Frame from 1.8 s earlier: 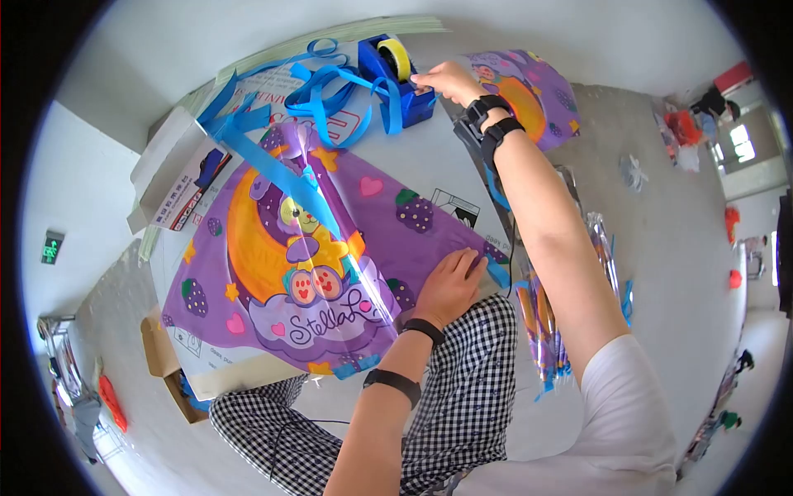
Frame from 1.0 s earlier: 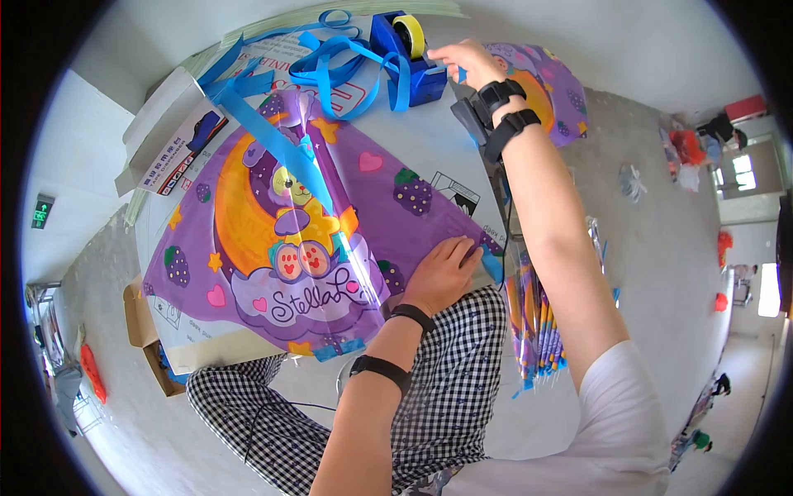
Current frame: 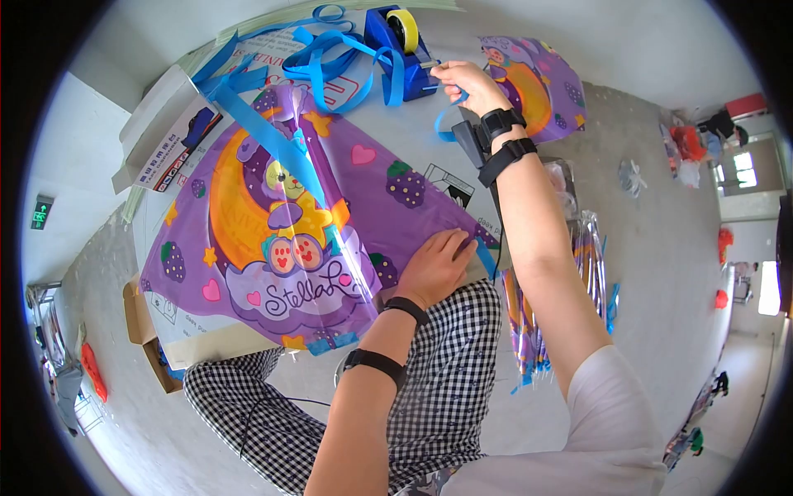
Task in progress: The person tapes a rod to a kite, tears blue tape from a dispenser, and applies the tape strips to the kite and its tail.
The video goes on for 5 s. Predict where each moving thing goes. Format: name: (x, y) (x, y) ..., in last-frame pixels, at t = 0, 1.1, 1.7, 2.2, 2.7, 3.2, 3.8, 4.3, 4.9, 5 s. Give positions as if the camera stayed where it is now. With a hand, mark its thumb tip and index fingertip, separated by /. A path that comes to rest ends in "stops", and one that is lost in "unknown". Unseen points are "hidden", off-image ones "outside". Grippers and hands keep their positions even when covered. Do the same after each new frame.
blue ribbon tail strip: (444, 120) (489, 151) (531, 253) (508, 224) (574, 281) (536, 334) (501, 222) (507, 205) (500, 252) (500, 256)
piece of clear tape: (429, 64) (469, 114) (515, 258) (486, 233) hidden hidden (480, 230) (479, 230) hidden hidden
right hand: (432, 71)/(435, 74) (479, 122)/(473, 119) (522, 263)/(521, 255) (492, 233)/(506, 217) (638, 292)/(651, 278) (546, 294)/(556, 272) (478, 232)/(493, 218) (480, 231)/(489, 226) (479, 232)/(496, 234) (477, 233)/(497, 235)

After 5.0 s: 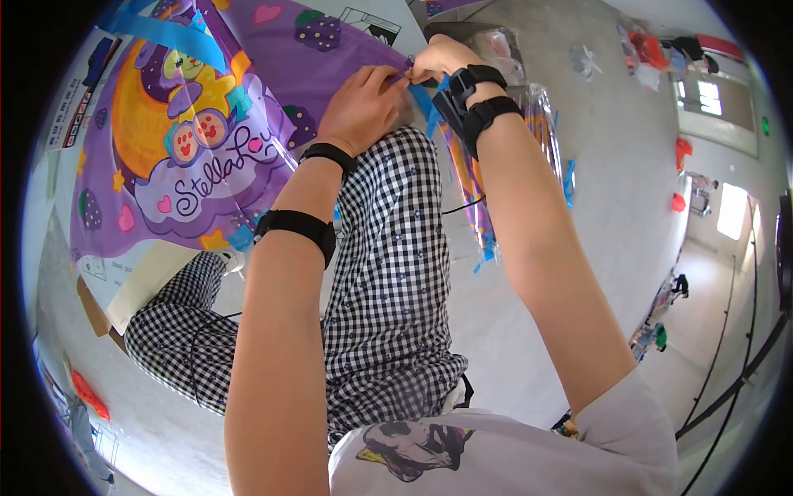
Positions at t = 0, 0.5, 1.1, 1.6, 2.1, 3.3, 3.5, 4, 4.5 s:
blue ribbon tail strip: (439, 99) (442, 106) (426, 120) (425, 124) (512, 301) (129, 368) (139, 288) (178, 263) (178, 255)
left hand: (390, 103)/(407, 79) (390, 103)/(402, 84) (397, 100)/(408, 74) (405, 93)/(403, 58) (410, 336)/(394, 290) (94, 343)/(98, 342) (147, 300)/(143, 301) (184, 272)/(173, 269) (184, 267)/(172, 266)
right hand: (407, 76)/(432, 77) (407, 77)/(430, 76) (409, 87)/(435, 83) (409, 87)/(436, 88) (596, 246)/(487, 238) (79, 96)/(95, 64) outside outside outside

